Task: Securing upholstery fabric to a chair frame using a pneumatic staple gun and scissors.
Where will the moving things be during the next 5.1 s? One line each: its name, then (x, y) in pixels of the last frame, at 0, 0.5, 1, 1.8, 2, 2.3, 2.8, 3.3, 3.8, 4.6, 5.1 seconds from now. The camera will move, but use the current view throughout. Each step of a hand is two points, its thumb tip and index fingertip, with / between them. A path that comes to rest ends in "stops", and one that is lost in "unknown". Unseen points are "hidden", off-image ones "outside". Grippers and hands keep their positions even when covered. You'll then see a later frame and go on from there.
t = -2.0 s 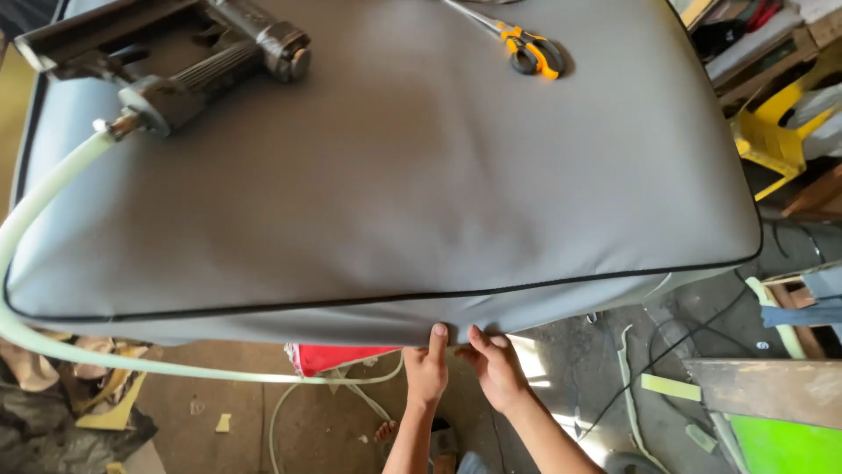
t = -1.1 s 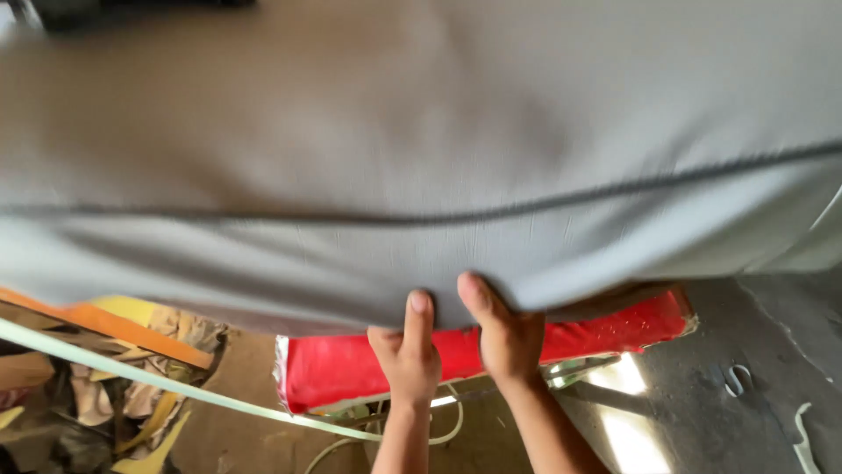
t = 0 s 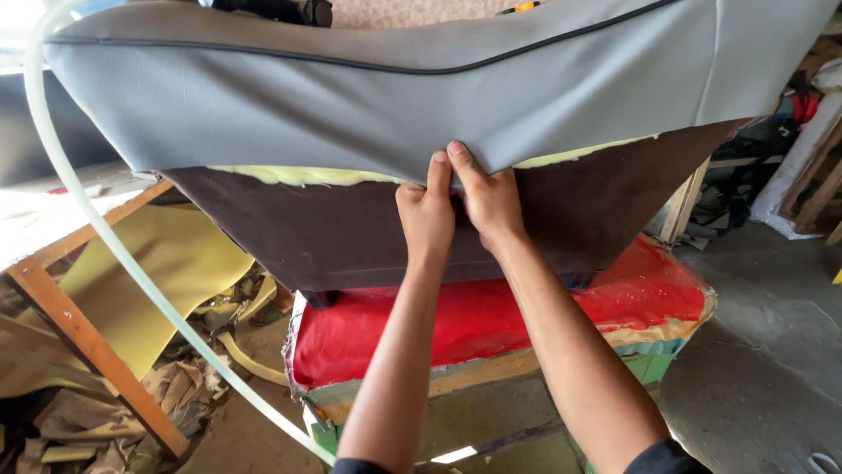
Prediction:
gray vinyl seat cover: (421, 95) (415, 109) (421, 108) (421, 149) (424, 153) (425, 152) (421, 156) (414, 150) (417, 136) stops
left hand: (441, 154)/(460, 172) (413, 147)/(425, 161) (414, 174)/(428, 190) (415, 157)/(403, 203) (414, 156)/(390, 205) (414, 158)/(395, 208) (411, 158)/(395, 208) (411, 161)/(395, 209) (414, 174)/(427, 207) (417, 193)/(432, 216) (417, 195)/(424, 226)
right hand: (442, 142)/(449, 155) (448, 145)/(469, 170) (448, 158)/(456, 165) (439, 192)/(460, 222) (433, 182)/(483, 214) (450, 187)/(459, 206) (447, 191)/(453, 208) (458, 190)/(445, 201) (431, 161)/(439, 191) (439, 180)/(441, 201) (435, 186)/(437, 212)

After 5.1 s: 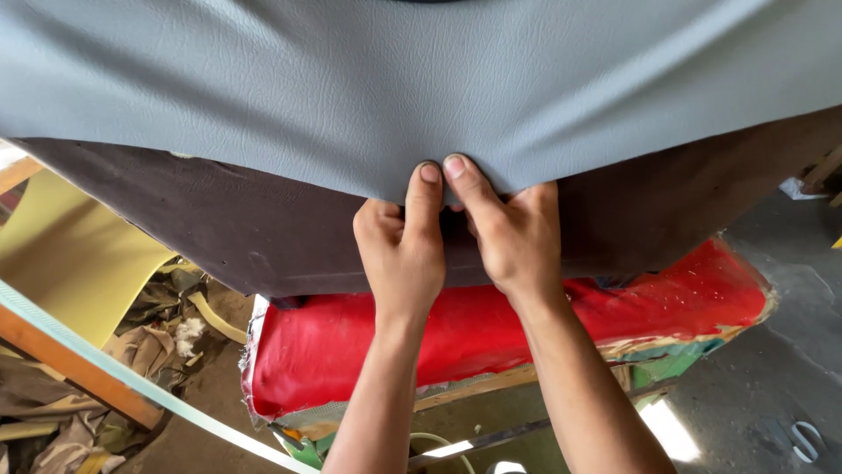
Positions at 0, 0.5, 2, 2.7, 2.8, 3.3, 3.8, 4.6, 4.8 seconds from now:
gray vinyl seat cover: (421, 82) (402, 83) (384, 117) (418, 112) (430, 108) (438, 113) (543, 123) (497, 105) (516, 115)
left hand: (425, 178)/(434, 226) (434, 161)/(440, 205) (413, 221)/(417, 216) (420, 209)/(411, 200) (436, 185)/(424, 182) (407, 182)/(403, 201) (434, 149)/(410, 162) (437, 148)/(406, 168) (429, 152)/(403, 154)
right hand: (452, 162)/(452, 199) (477, 193)/(484, 235) (505, 167)/(522, 238) (485, 162)/(524, 226) (483, 162)/(526, 226) (482, 175)/(530, 222) (492, 168)/(519, 205) (496, 170)/(555, 216) (496, 168)/(553, 217)

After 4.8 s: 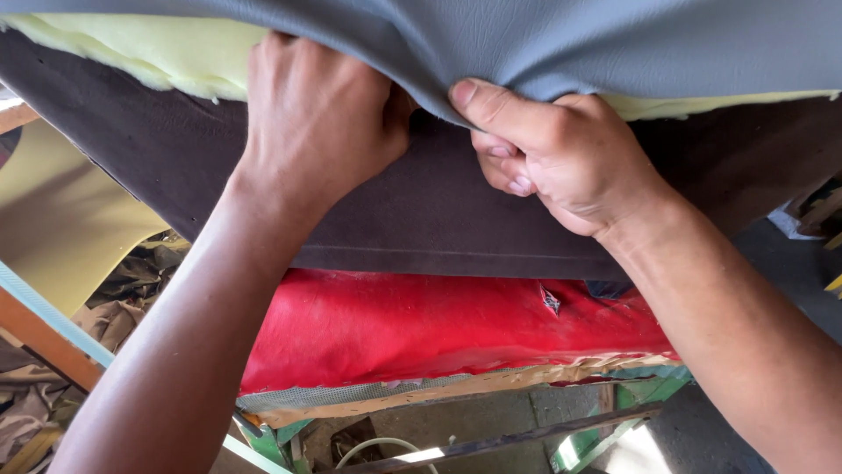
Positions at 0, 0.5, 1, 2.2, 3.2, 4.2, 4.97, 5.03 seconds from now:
gray vinyl seat cover: (487, 39) (453, 29) outside (427, 36) (543, 108) (422, 35) (441, 44) (435, 45)
left hand: (396, 89)/(366, 86) (387, 130)/(356, 151) (438, 102)/(438, 181) (426, 121)/(426, 187) (378, 117)/(348, 142) (417, 116)/(399, 190) outside outside
right hand: (458, 91)/(515, 151) (451, 104)/(498, 151) (456, 112)/(448, 184) (446, 108)/(455, 136) (451, 105)/(482, 139) (454, 112)/(456, 143) (478, 181)/(462, 202) (474, 177)/(460, 200)

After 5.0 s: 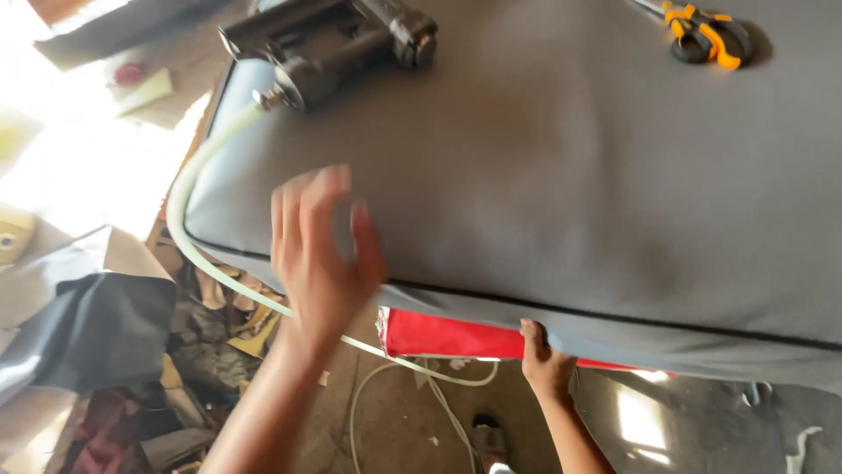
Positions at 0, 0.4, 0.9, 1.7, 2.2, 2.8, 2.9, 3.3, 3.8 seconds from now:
pneumatic staple gun: (342, 50) (348, 30) (342, 448) (511, 380) (515, 377) (519, 376) (519, 375) (517, 376) (528, 384)
gray vinyl seat cover: (526, 191) (539, 194) (460, 236) (506, 270) (503, 269) (510, 264) (510, 262) (527, 270) (558, 280)
left hand: (359, 211)/(354, 186) (354, 74)/(351, 34) outside (506, 389)/(509, 362) (513, 379)/(512, 353) (516, 381)/(521, 362) (517, 379)/(523, 363) (517, 383)/(521, 364) (525, 392)/(527, 369)
right hand: (532, 326)/(524, 327) (528, 331)/(525, 346) (531, 310)/(530, 333) (532, 306)/(543, 310) (541, 308)/(552, 305) (557, 314)/(551, 322) (559, 316)/(553, 322) (565, 320)/(559, 337) (558, 311)/(575, 303)

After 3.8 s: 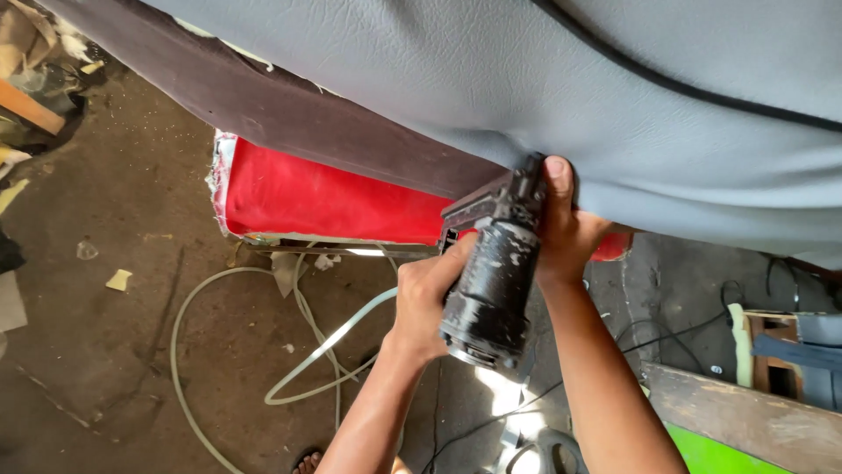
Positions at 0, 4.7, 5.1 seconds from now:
gray vinyl seat cover: (566, 92) outside outside
left hand: (481, 278)/(486, 243) outside outside
right hand: (556, 147)/(577, 140) outside/(732, 208) (782, 227)/(699, 225)

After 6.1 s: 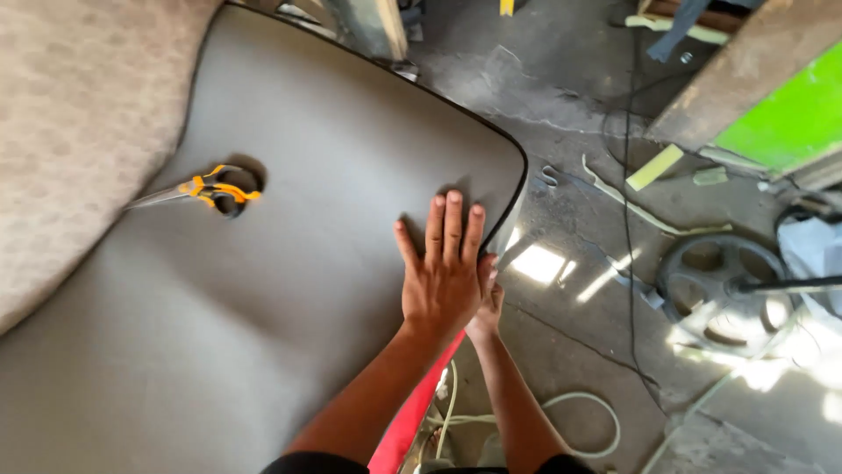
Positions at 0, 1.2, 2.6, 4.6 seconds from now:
orange and black scissors: (208, 188) (208, 188) (208, 188) (371, 448)
gray vinyl seat cover: (263, 257) (256, 431) (231, 435) (277, 326)
left hand: (494, 253)/(478, 205) outside outside outside
right hand: (499, 277)/(470, 294) (409, 451)/(404, 421) outside outside/(382, 470)

